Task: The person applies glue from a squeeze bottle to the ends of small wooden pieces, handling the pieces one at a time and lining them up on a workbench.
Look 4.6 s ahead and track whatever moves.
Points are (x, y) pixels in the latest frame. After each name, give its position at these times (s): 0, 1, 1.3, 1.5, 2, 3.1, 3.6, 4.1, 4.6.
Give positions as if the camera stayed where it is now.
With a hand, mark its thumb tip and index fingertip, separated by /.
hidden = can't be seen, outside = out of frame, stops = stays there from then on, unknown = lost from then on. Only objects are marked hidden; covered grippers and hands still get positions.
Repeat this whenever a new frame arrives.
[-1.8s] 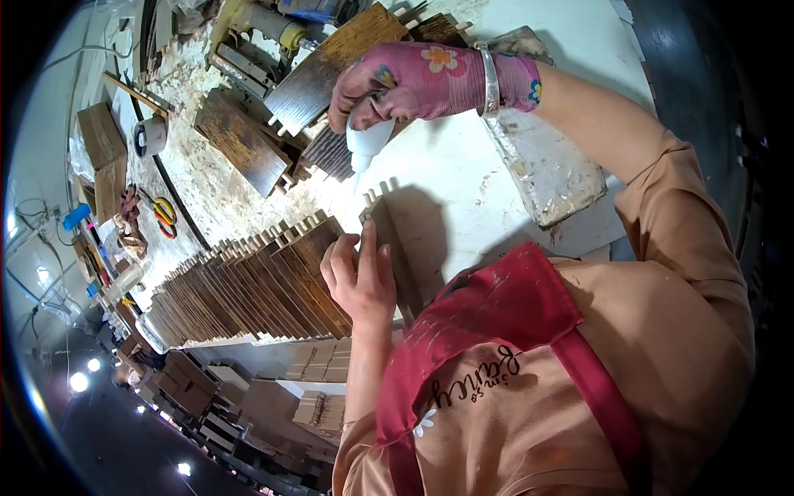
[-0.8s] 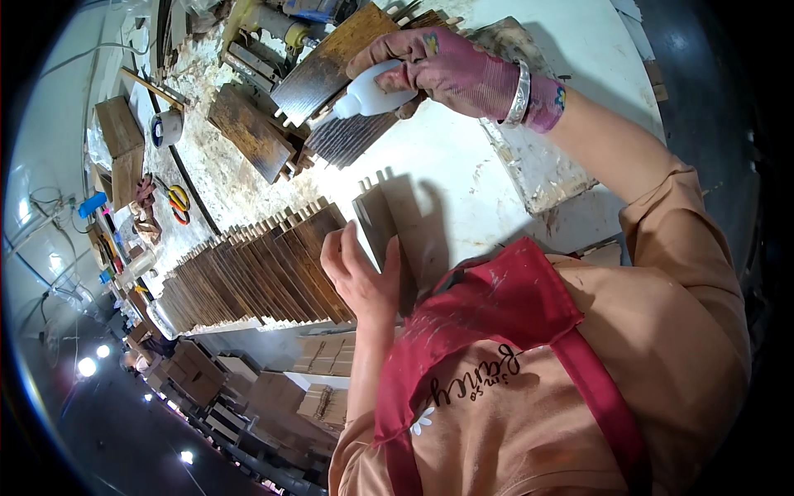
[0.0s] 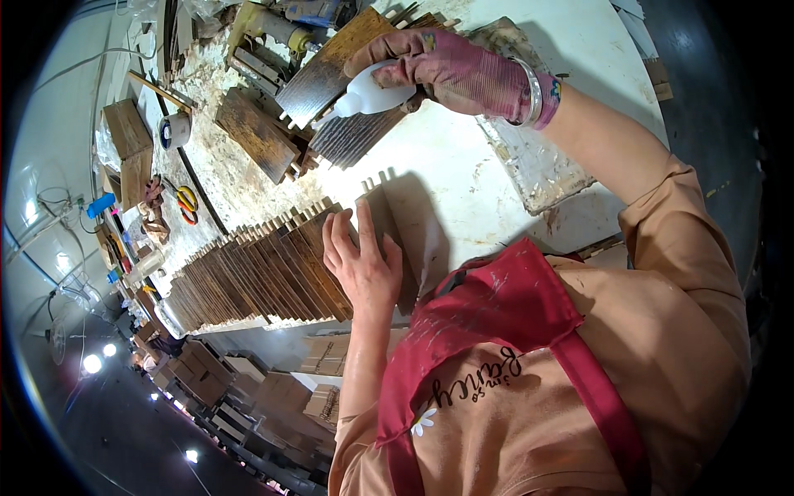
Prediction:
white plastic glue squeeze bottle: (373, 92) (376, 86) (376, 86) (375, 86) (374, 89) (375, 74) (372, 78) (368, 83) (364, 88)
left hand: (380, 240)/(360, 201) (373, 263)/(346, 238) (374, 264)/(342, 243) (377, 263)/(343, 245) (376, 264)/(353, 242) (375, 269)/(342, 253) (375, 269)/(352, 255) (383, 264)/(360, 241) (381, 262)/(353, 238)
right hand: (379, 81)/(351, 76) (386, 82)/(353, 66) (381, 88)/(351, 67) (376, 86)/(343, 70) (378, 88)/(347, 69) (393, 79)/(341, 52) (395, 88)/(350, 63) (396, 93)/(357, 72) (401, 96)/(362, 73)

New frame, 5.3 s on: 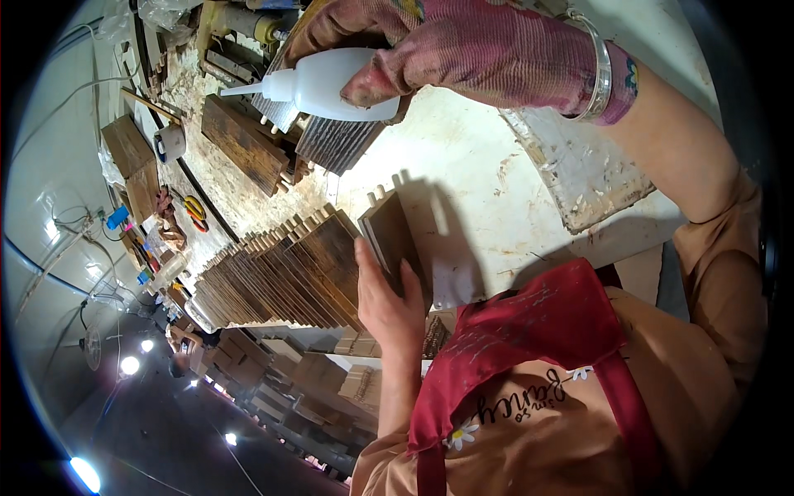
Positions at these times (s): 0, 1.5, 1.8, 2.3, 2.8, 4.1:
white plastic glue squeeze bottle: (333, 84) (363, 25) outside outside outside (528, 22)
dark stained wooden slat with dowels: (397, 252) (362, 290) (343, 305) (343, 305) (343, 305) (380, 278)
left hand: (395, 264)/(358, 236) (332, 266)/(291, 261) (365, 157)/(326, 128) (400, 109)/(340, 78) (323, 285)/(311, 282) (386, 285)/(362, 264)
right hand: (376, 86)/(323, 60) (372, 33)/(322, 5) outside outside (552, 1)/outside (536, 30)/outside

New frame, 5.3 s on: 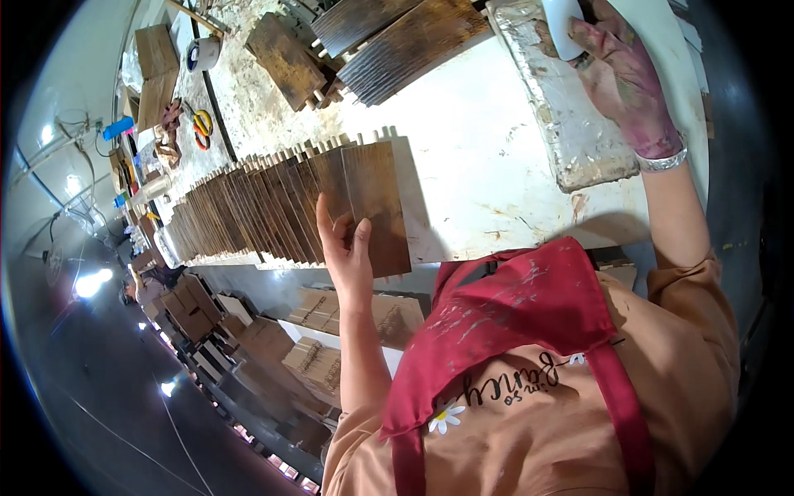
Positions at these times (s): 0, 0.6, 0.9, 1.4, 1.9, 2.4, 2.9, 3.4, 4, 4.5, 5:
white plastic glue squeeze bottle: (562, 25) (579, 18) (564, 16) (557, 10) (567, 15) (561, 18) (561, 21) (556, 14) (541, 20) (475, 76) (468, 89)
dark stained wooden slat with dowels: (377, 208) (378, 213) (371, 220) (345, 220) (347, 192) stops
dark stained wooden slat with dowels: (366, 15) (366, 15) (366, 15) (366, 15) (366, 15) outside outside (396, 52) (414, 176) (416, 173) (418, 170)
left hand: (365, 222)/(321, 197) (376, 224)/(349, 194) (369, 226)/(351, 193) (365, 213)/(350, 187) (322, 76)/(256, 64) (354, 41)/outside (353, 44)/outside (370, 108)/(353, 59) (418, 174)/(401, 144) (409, 162)/(402, 145) (412, 157)/(401, 146)
right hand: (564, 27)/outside (608, 40)/outside (576, 36)/outside (563, 14)/outside (570, 17)/outside (571, 28)/outside (570, 29)/outside (563, 18)/outside (548, 24)/outside (484, 88)/(470, 71) (475, 94)/(464, 76)

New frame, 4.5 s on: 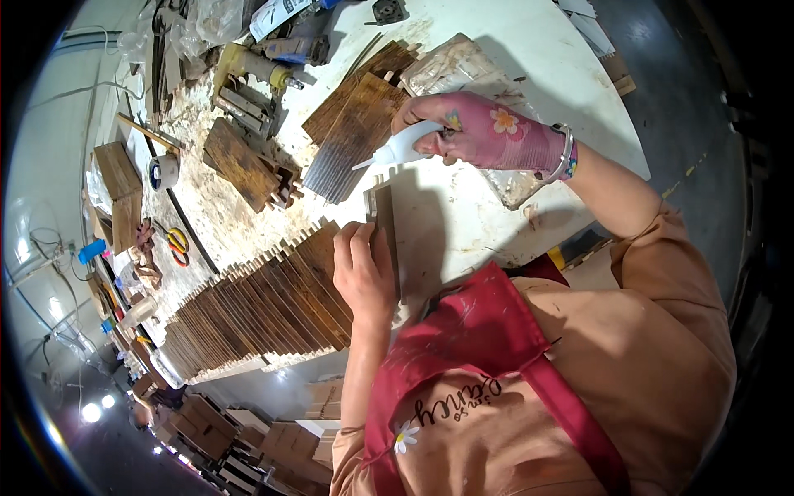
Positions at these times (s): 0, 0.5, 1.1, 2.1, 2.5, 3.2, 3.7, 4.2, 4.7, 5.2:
white plastic glue squeeze bottle: (408, 144) (406, 156) (399, 166) (386, 165) (389, 163) (386, 154) (386, 157) (392, 131) (391, 119) (391, 115)
left hand: (377, 234)/(366, 221) (378, 228)/(366, 222) (379, 230)/(369, 227) (393, 242)/(382, 220) (390, 238)/(376, 215) (389, 239)/(376, 214) (388, 240)/(376, 211) (386, 238)/(372, 208) stops
right hand: (418, 153)/(403, 141) (413, 159)/(399, 146) (405, 165)/(390, 155) (389, 164)/(376, 154) (390, 162)/(380, 153) (382, 153)/(377, 142) (384, 156)/(378, 145) (385, 135)/(379, 129) (387, 119)/(369, 110) (392, 119)/(373, 101)

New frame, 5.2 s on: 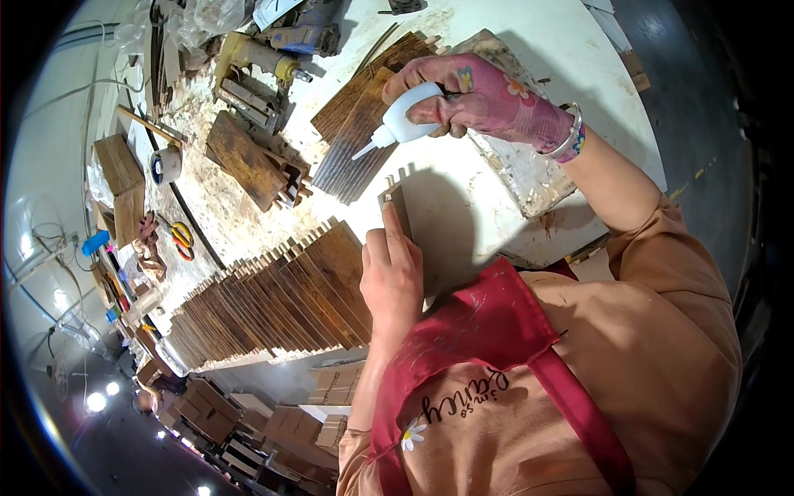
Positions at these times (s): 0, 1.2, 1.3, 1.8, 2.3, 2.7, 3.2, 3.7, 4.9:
white plastic glue squeeze bottle: (409, 115) (411, 110) (408, 111) (408, 110) (411, 112) (411, 111) (409, 109) (419, 64) (419, 69)
left hand: (399, 242)/(386, 204) (400, 237)/(378, 197) (402, 237)/(366, 202) (382, 204)/(340, 183) (386, 197)/(345, 173) (385, 199)/(349, 165) (383, 197)/(358, 152) (386, 195)/(364, 146) (383, 204)/(365, 169)
right hand: (410, 121)/(389, 99) (417, 116)/(391, 90) (414, 116)/(389, 93) (411, 117)/(386, 92) (419, 119)/(404, 92) (413, 117)/(390, 90) (411, 109)/(389, 94) (428, 54)/(396, 47) (426, 59)/(397, 52)

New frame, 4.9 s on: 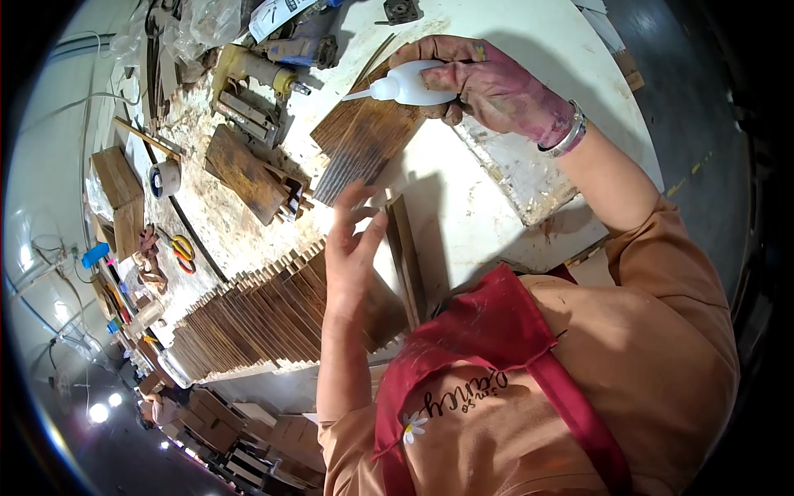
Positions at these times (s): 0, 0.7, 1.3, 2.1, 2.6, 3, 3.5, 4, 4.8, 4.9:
dark stained wooden slat with dowels: (406, 259) (403, 257) (404, 246) (405, 244) (405, 243) (405, 249) stops
left hand: (384, 217)/(365, 182) (388, 249)/(360, 226) (402, 249)/(391, 211) (399, 251)/(389, 206) (399, 251)/(392, 206) (394, 253)/(387, 208) (389, 254)/(374, 212) (401, 262)/(378, 224) (399, 245)/(381, 215) (397, 244)/(379, 214)
right hand: (423, 74)/(394, 65) (420, 80)/(391, 69) (418, 80)/(389, 67) (424, 76)/(393, 64) (433, 93)/(399, 53) (430, 91)/(393, 58) (413, 94)/(378, 66) (423, 96)/(383, 67) (429, 91)/(392, 64) (427, 94)/(390, 63)

